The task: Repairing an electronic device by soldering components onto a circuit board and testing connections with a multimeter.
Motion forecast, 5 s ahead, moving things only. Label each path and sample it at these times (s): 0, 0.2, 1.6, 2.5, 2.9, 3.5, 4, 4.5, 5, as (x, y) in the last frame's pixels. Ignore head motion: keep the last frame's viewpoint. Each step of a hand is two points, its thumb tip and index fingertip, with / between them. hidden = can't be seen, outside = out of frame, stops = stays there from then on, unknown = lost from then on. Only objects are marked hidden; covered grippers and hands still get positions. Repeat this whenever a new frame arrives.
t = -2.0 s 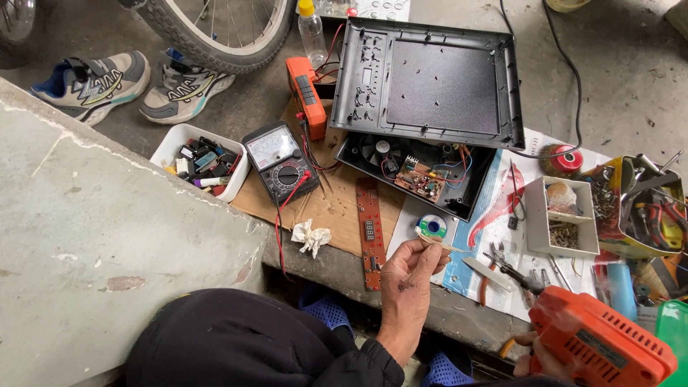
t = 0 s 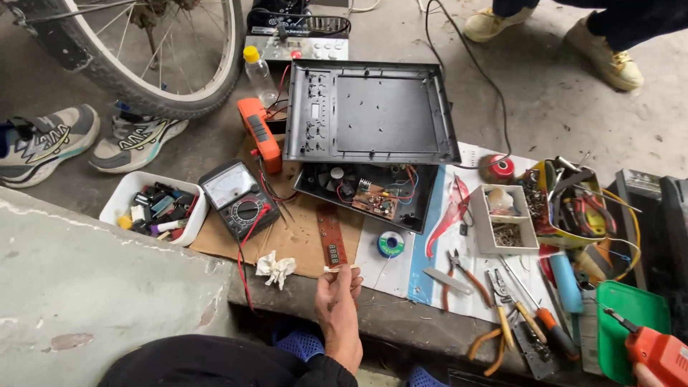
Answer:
orange soldering gun: hidden (641, 344) (656, 356) (656, 356) (656, 356) (656, 356) (656, 356) (656, 356) hidden
short white ribbon cable with connector: (340, 268) (339, 268) (395, 278) (394, 286) (395, 289) (373, 279) (367, 278) (374, 282) (376, 283)
left hand: (343, 266)/(347, 267) (342, 268)/(347, 270) (394, 274)/(395, 277) (411, 288)/(412, 292) (410, 290)/(411, 295) (391, 278)/(391, 283) (386, 278)/(385, 281) (389, 279)/(390, 282) (389, 282)/(390, 287)

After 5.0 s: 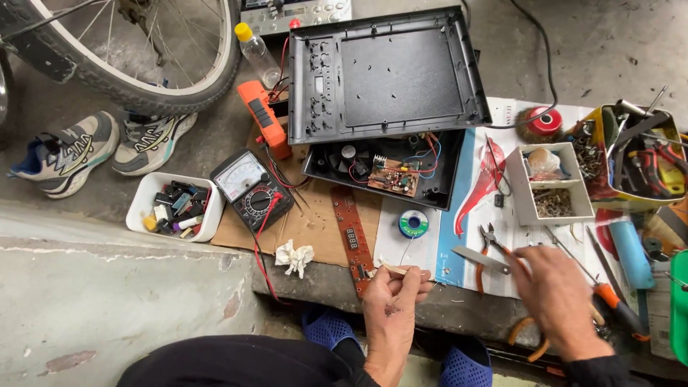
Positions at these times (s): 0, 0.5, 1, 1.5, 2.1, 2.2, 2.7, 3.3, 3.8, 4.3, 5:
flat metal utility blade: (480, 259) (477, 252) (448, 279) (437, 283) stops
right hand: (511, 265)/(517, 251) (480, 264)/(489, 259) (447, 285)/(456, 297) (438, 295)/(450, 309) (440, 298)/(450, 315) (441, 299)/(451, 316) (440, 297)/(449, 313) (439, 299)/(446, 312) (444, 301)/(452, 312) (439, 299)/(447, 317) (440, 300)/(444, 313)

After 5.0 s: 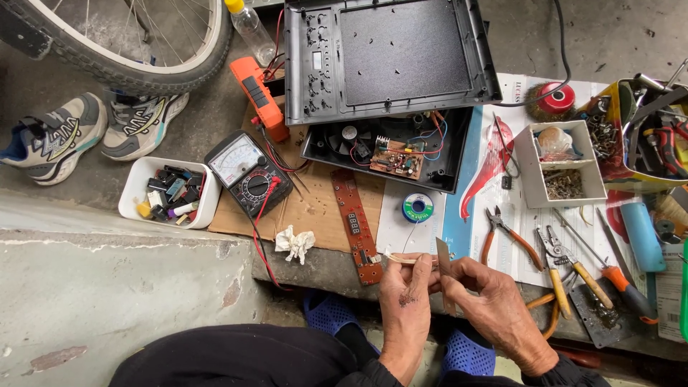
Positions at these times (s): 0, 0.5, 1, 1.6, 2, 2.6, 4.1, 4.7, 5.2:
short white ribbon cable with connector: (409, 259) (408, 260) (410, 262) (413, 264) (416, 266) (425, 263) (422, 259) (404, 251) (394, 251)
flat metal utility blade: (445, 271) (443, 271) (451, 272) (454, 234) (454, 234) (454, 234) (454, 234) (454, 234) (454, 226)
left hand: (425, 257)/(430, 257) (426, 258)/(429, 260) (428, 257)/(434, 260) (437, 261)/(437, 269) (438, 263)/(441, 272) (446, 266)/(448, 269) (437, 258)/(442, 263) (420, 250)/(425, 256) (413, 248)/(416, 255)
right hand: (447, 284)/(451, 297) (447, 285)/(453, 298) (450, 280)/(456, 299) (452, 285)/(450, 260) (454, 285)/(452, 273) (462, 275)/(457, 284) (479, 272)/(484, 247) (468, 246)/(479, 236) (460, 247)/(464, 245)

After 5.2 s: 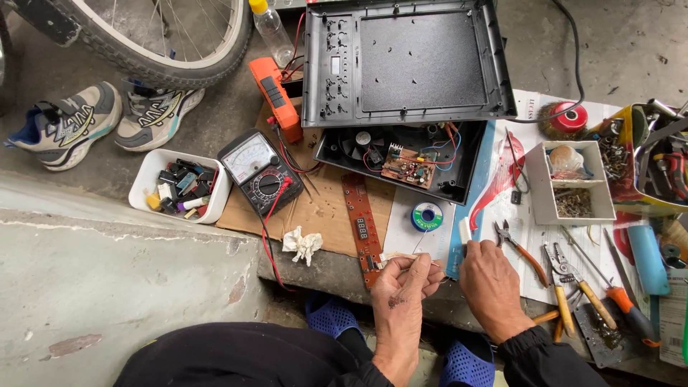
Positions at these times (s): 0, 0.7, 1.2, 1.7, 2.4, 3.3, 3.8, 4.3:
short white ribbon cable with connector: (405, 257) (403, 257) (403, 260) (404, 260) (404, 264) (468, 280) (492, 331) (510, 318)
flat metal utility blade: (466, 235) (459, 253) (451, 267) (447, 266) (449, 266) (468, 257) stops
left hand: (425, 256)/(427, 263) (421, 255)/(424, 264) (424, 257)/(428, 265) (423, 258)/(429, 265) (423, 259)/(426, 269) (498, 287)/(504, 286) (521, 337)/(538, 318) (544, 337)/(567, 335)
right hand: (468, 258)/(472, 256) (464, 270)/(462, 281) (457, 281)/(457, 295) (451, 278)/(455, 295) (454, 281)/(455, 292) outside/(675, 301) (565, 369)/(565, 321) (565, 342)/(581, 303)

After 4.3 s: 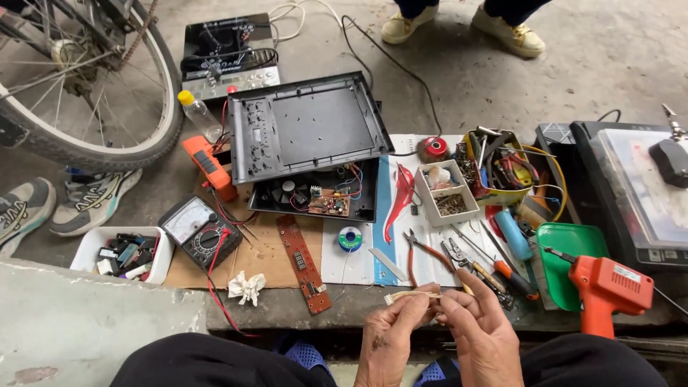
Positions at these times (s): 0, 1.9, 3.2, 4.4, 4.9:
orange soldering gun: (612, 285) hidden (455, 308) (460, 310) (460, 310)
short white ribbon cable with connector: (409, 293) (355, 285) (348, 280) stops
left hand: (424, 295)/(443, 292) (359, 284)/(368, 288) (351, 278)/(360, 281) stops
right hand: (447, 300)/(458, 273) (563, 248)/(556, 255) (416, 321)/(421, 324) (418, 322)/(423, 329) (419, 322)/(423, 330)

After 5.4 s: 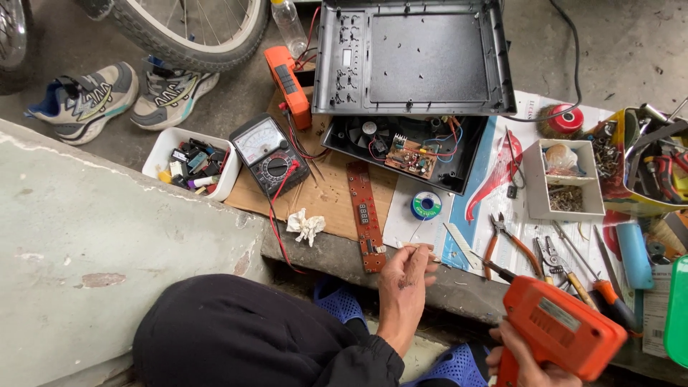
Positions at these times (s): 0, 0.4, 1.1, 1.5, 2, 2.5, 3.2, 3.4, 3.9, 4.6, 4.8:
right hand: (507, 319)/(518, 315) (502, 335)/(496, 340) (493, 329)/(487, 341) (493, 332)/(488, 338) (494, 332)/(494, 328) (495, 331)/(496, 325) (497, 331)/(501, 322) stops

